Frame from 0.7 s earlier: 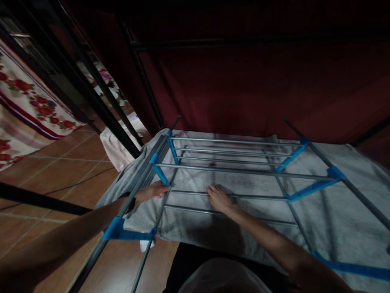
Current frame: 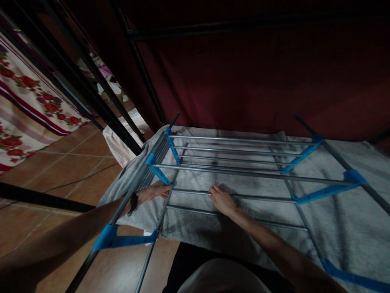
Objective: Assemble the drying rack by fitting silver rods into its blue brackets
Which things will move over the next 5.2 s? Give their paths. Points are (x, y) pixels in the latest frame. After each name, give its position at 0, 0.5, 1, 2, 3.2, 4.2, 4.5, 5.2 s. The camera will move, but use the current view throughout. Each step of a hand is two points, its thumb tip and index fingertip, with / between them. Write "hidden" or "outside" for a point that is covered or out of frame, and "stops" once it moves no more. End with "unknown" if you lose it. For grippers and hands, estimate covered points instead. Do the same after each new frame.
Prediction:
silver rod: (233, 216) (233, 216) (233, 216) (232, 216) (241, 223) stops
left hand: (176, 188)/(173, 188) (177, 189)/(174, 189) (174, 187)/(174, 185) (172, 186)/(173, 184) (177, 187)/(174, 189) (176, 193)/(177, 184) (174, 194)/(178, 184) (178, 195)/(181, 188)
right hand: (210, 196)/(209, 196) (211, 193)/(209, 194) (210, 194)/(209, 194) (205, 218)/(204, 215) (291, 202)/(295, 199) (299, 195)/(303, 199) unknown

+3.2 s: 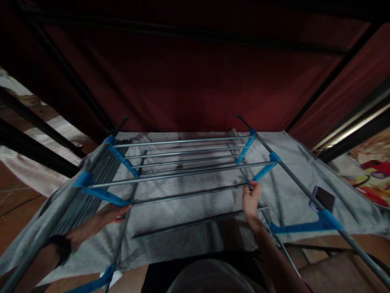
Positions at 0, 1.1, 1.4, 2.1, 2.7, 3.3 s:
drying rack frame with blue brackets: (195, 170) (198, 172) (201, 174) stops
left hand: (132, 206)/(131, 208) (134, 213)/(136, 201) (131, 215)/(137, 201) (136, 215)/(142, 205) (137, 214)/(138, 207) (139, 213)/(139, 207)
right hand: (244, 187)/(247, 184) (249, 180)/(253, 183) unknown

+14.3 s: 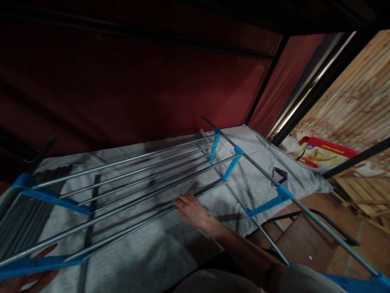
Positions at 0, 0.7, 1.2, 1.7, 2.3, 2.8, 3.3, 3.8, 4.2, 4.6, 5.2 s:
silver rod: (168, 212) (173, 214) (173, 215) (177, 213) (172, 212) (175, 209) (177, 209) (179, 209) stops
right hand: (174, 211)/(174, 208) (176, 216)/(174, 214) (188, 211)/(182, 211) (192, 209)/(186, 211) (210, 194)/(203, 191) (216, 190)/(210, 187) (217, 193)/(213, 189) (218, 194)/(214, 190) stops

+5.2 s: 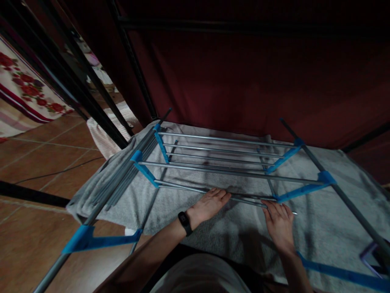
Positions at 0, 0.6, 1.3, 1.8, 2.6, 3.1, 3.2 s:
silver rod: (223, 196) (222, 197) (221, 196) (217, 192) (215, 188) stops
left hand: (220, 200)/(230, 197) (219, 201)/(230, 198) (218, 201)/(230, 198) (221, 198)/(234, 193) (241, 195)/(252, 194) (244, 198)/(252, 196) (243, 198)/(253, 195)
right hand: (265, 210)/(262, 203) (265, 211)/(261, 204) (264, 211)/(260, 204) (264, 203)/(257, 196) (261, 197)/(255, 189) (283, 205)/(290, 199) (292, 205)/(300, 202)

